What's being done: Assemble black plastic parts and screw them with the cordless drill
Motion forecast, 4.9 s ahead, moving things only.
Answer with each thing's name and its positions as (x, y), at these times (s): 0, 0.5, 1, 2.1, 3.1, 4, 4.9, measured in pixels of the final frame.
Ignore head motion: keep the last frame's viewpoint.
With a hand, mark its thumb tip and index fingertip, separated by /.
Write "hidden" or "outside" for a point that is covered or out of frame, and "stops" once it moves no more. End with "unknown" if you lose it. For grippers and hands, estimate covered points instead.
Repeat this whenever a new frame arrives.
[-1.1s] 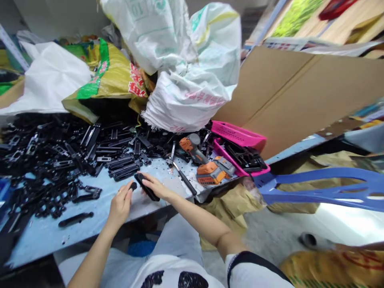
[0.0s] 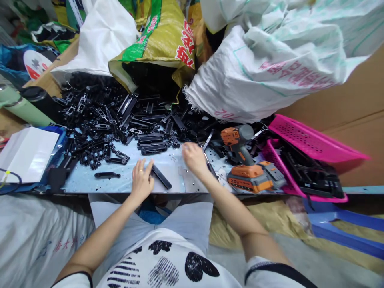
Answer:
black plastic channel bar: (160, 176) (152, 176) (153, 178) (161, 178) stops
forked black plastic arm: hidden (175, 183) (175, 184) (183, 182) stops
left hand: (152, 172)/(155, 161) (161, 179)/(163, 172) (168, 190)/(164, 172) (177, 145)/(178, 145) (161, 127)/(162, 126) (145, 173)/(146, 174) (151, 177)/(149, 168)
right hand: (181, 153)/(177, 148) (177, 182)/(177, 178) (170, 186)/(175, 182) (184, 183)/(182, 176) (175, 124)/(174, 125) (170, 141)/(174, 141) (173, 175)/(176, 174)

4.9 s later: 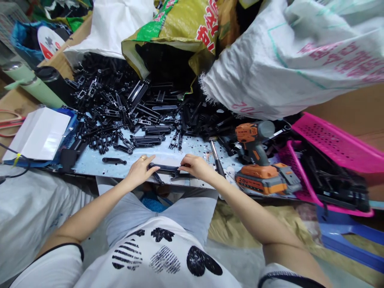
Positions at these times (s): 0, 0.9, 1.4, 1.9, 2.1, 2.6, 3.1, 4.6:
black plastic channel bar: (164, 168) (167, 169) (166, 170) (165, 171) (163, 191) (159, 173) (160, 181) hidden
forked black plastic arm: (188, 176) (190, 175) (190, 175) (182, 176) (182, 194) (185, 172) (175, 185) hidden
left hand: (157, 167)/(156, 159) (177, 180)/(176, 166) (176, 180)/(176, 166) (166, 165)/(158, 167) (163, 183)/(155, 184) (156, 167)/(147, 171) (156, 182)/(147, 181) (112, 126)/(113, 124)
right hand: (180, 168)/(183, 167) (182, 179)/(180, 166) (185, 177)/(180, 168) (178, 182)/(188, 175) (183, 207)/(189, 192) (161, 183)/(164, 167) (177, 194)/(186, 181) (178, 103)/(177, 105)

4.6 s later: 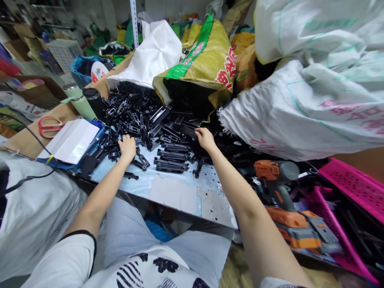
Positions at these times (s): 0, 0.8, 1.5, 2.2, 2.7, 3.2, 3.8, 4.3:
black plastic channel bar: (191, 132) (187, 197) (190, 193) (178, 195) (172, 188) (172, 187) (173, 189) (172, 192)
short black plastic link: hidden (166, 184) (174, 187) hidden hidden hidden hidden hidden
forked black plastic arm: hidden hidden hidden hidden hidden hidden (211, 148) (199, 221)
left hand: (132, 141)/(133, 139) (166, 186)/(169, 181) (178, 189)/(180, 179) (174, 193)/(183, 188) (172, 188)/(176, 184) (172, 190)/(176, 183) (179, 189)/(181, 180) (185, 190)/(190, 185)
right hand: (196, 130)/(195, 131) (184, 196)/(181, 187) (186, 187)/(181, 174) (208, 162)/(208, 155) (209, 136)/(208, 131) (219, 130)/(218, 129) (204, 153)/(206, 146) (199, 210)/(183, 211)

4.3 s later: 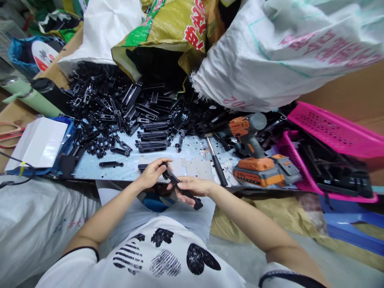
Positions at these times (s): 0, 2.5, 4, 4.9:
black plastic channel bar: (150, 167) (150, 167) (160, 167) (164, 192)
forked black plastic arm: (182, 188) (187, 170) (187, 170) (188, 199)
left hand: (164, 164)/(169, 159) (135, 161)/(133, 158) (147, 170)/(152, 163) (167, 185)/(164, 187)
right hand: (179, 178)/(168, 184) (172, 114)/(176, 111) (179, 161)/(176, 162) (192, 199)/(193, 192)

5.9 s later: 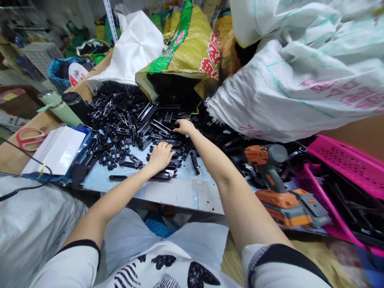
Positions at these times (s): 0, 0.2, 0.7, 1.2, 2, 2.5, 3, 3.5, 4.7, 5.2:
black plastic channel bar: (171, 126) (181, 126) (204, 167) (187, 186) (180, 186) (172, 184) (168, 196) (162, 184) (161, 186) (160, 188)
short black plastic link: hidden hidden (171, 176) (166, 181) (167, 183) (163, 181) hidden hidden hidden hidden
left hand: (173, 153)/(171, 147) (177, 138)/(177, 136) (171, 175)/(169, 176) (167, 185)/(166, 184) (172, 187)/(175, 176) (163, 182)/(169, 176) (160, 196)/(169, 188) (160, 186)/(165, 180) (171, 191)/(172, 187) (180, 207)/(175, 187)
right hand: (174, 129)/(176, 123) (185, 129)/(186, 128) (198, 170)/(194, 159) (188, 192)/(185, 181) (175, 191)/(174, 172) (169, 190)/(170, 173) (205, 140)/(202, 137) (212, 142)/(207, 136) (190, 206)/(193, 199) (184, 205)/(188, 200)

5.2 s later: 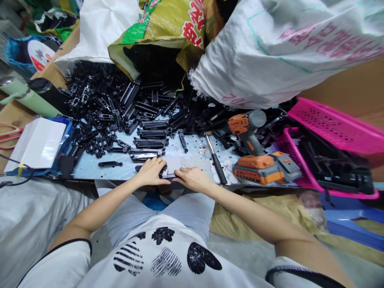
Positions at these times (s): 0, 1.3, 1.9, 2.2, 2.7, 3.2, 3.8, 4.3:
forked black plastic arm: (176, 176) (180, 169) stops
left hand: (170, 182)/(165, 165) (148, 112)/(148, 113) (162, 108)/(164, 109) (168, 110)/(169, 112) (161, 120)/(161, 117) (141, 164)/(140, 165) (145, 177)/(143, 174) (151, 178)/(150, 177)
right hand: (174, 179)/(178, 176) (182, 170)/(181, 163) (178, 109)/(179, 106) (179, 107)/(179, 104) (176, 162)/(175, 161) (169, 167)/(170, 168) (144, 180)/(139, 171) (157, 181)/(153, 164)

